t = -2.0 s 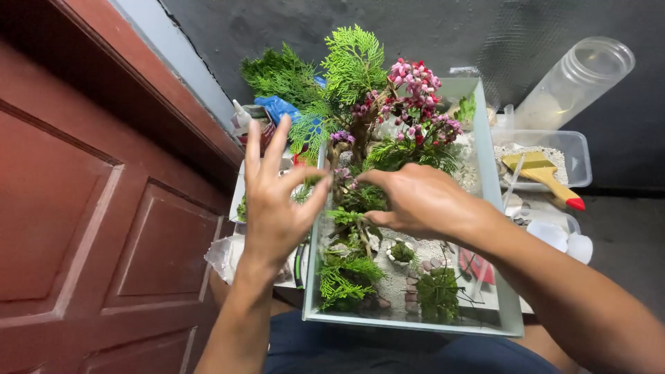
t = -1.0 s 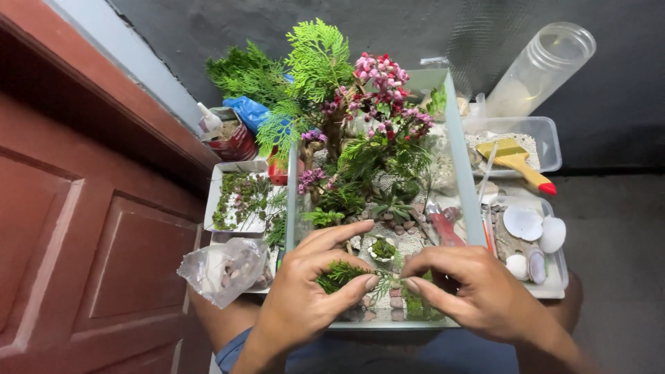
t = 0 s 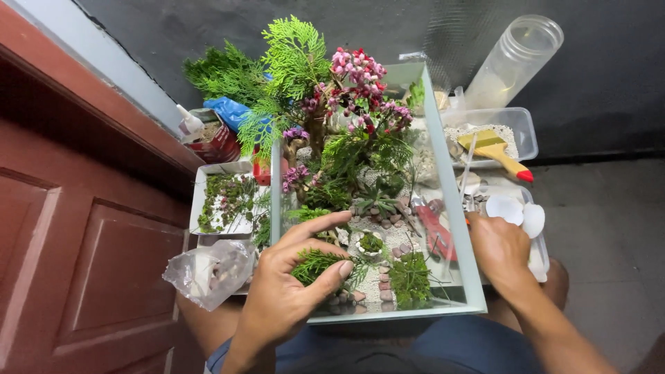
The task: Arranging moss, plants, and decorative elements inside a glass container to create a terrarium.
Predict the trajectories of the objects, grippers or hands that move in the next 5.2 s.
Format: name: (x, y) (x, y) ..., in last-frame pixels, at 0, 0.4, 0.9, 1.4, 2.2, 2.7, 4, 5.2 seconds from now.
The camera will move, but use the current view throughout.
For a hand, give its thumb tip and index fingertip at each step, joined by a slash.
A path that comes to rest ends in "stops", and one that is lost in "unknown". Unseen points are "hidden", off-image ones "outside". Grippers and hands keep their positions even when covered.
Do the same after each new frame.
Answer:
small green conifer sprig: (357, 270) (358, 270) (358, 271) (357, 273) (346, 265) (338, 263) (356, 266) (359, 266)
orange lighter: (468, 221) hidden hidden hidden (475, 231) hidden (385, 259) (386, 261)
left hand: (349, 264)/(349, 259) (347, 264)/(349, 257) (346, 265)/(349, 260) (346, 265)/(346, 265) (337, 257)/(337, 258) (329, 255)/(323, 262) (344, 258)/(346, 257) (348, 259)/(346, 261)
right hand: (473, 233)/(469, 228) (456, 245)/(463, 250) (461, 234)/(460, 243) (470, 233)/(485, 238) (458, 242)/(455, 213) (383, 233)/(410, 265) (396, 236)/(386, 270) (391, 239)/(393, 275)

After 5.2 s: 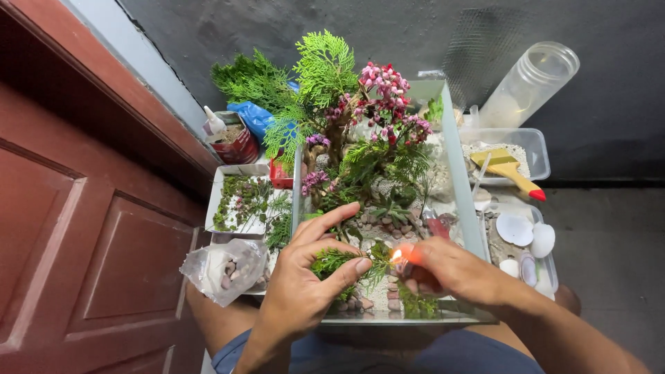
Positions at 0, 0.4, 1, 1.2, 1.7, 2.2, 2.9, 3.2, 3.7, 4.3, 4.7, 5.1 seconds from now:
small green conifer sprig: (377, 268) (376, 268) (324, 215) (291, 167) (299, 154) (305, 150) stops
orange lighter: (402, 266) (457, 228) (444, 228) (419, 236) (388, 253) (372, 245) hidden hidden hidden hidden hidden hidden
left hand: (367, 261)/(364, 262) (365, 261)/(362, 261) (312, 211)/(306, 212) (308, 163)/(296, 162) (311, 157)/(295, 149) (313, 154)/(299, 148) (305, 155)/(298, 155) stops
right hand: (404, 246)/(405, 282) (466, 188)/(441, 236) (454, 198)/(422, 224) (397, 242)/(388, 242) (370, 263)/(376, 257) (360, 256)/(383, 255) (336, 220)/(332, 208) (332, 218)/(333, 206) (331, 215)/(331, 206) (332, 214)/(328, 201) stops

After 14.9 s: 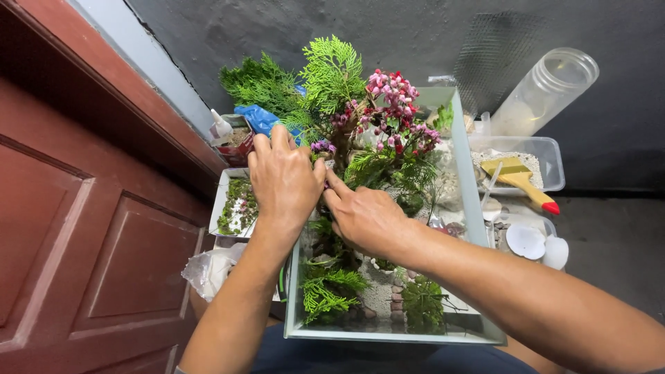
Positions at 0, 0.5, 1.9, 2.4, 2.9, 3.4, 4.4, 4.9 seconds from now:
right hand: (338, 224)/(336, 202) (342, 221)/(341, 200) (340, 219)/(341, 202) (343, 217)/(343, 200) (341, 219)/(341, 201) (343, 218)/(340, 202) (381, 222)/(365, 205) (536, 236)/(556, 231)

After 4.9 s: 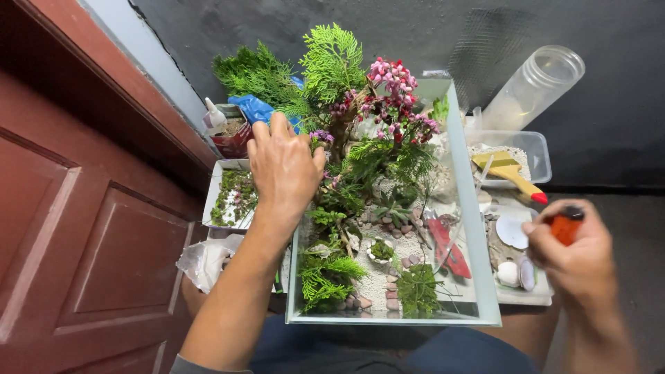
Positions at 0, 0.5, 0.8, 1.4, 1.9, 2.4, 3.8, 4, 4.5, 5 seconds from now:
orange lighter: (564, 225) (500, 246) (503, 244) (488, 237) (464, 251) (464, 251) hidden hidden hidden hidden
right hand: (528, 224)/(546, 220) (477, 244)/(483, 238) (485, 243)/(489, 243) (491, 246)/(493, 234) (507, 217)/(519, 208) (478, 210)/(482, 196) (397, 247)/(398, 213) (397, 247)/(398, 214) (397, 251)/(398, 217) (380, 229)/(361, 194)

